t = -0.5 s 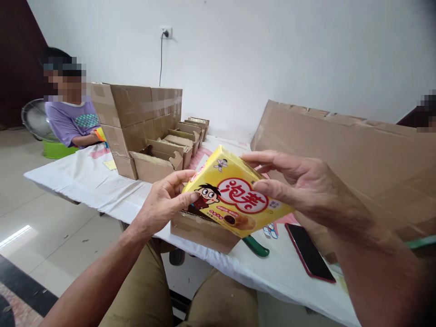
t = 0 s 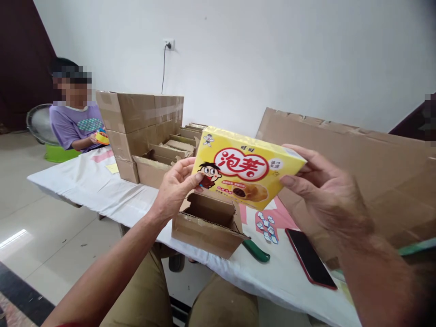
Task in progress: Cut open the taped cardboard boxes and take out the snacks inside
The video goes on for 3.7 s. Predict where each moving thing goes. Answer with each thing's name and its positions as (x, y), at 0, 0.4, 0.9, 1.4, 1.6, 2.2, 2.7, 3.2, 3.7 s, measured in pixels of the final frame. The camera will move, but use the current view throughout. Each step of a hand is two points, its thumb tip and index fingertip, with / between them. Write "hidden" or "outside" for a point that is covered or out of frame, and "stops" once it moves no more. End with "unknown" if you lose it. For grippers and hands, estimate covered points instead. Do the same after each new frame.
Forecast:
yellow snack box: (245, 169) (224, 164) (146, 170) (150, 182) (152, 182) (152, 185) (153, 183) stops
left hand: (204, 174)/(200, 162) (188, 168)/(186, 157) (134, 177)/(134, 176) (143, 185)/(142, 185) (145, 185)/(144, 184) (146, 191)/(132, 181) (156, 189)/(146, 185) (159, 203)/(152, 192) (187, 217)/(177, 195)
right hand: (276, 177)/(277, 152) (253, 169)/(259, 143) (168, 171)/(167, 160) (164, 185)/(166, 185) (162, 186)/(166, 186) (187, 173)/(186, 170) (253, 190)/(253, 189) (256, 227)/(251, 221) (245, 237)/(243, 197)

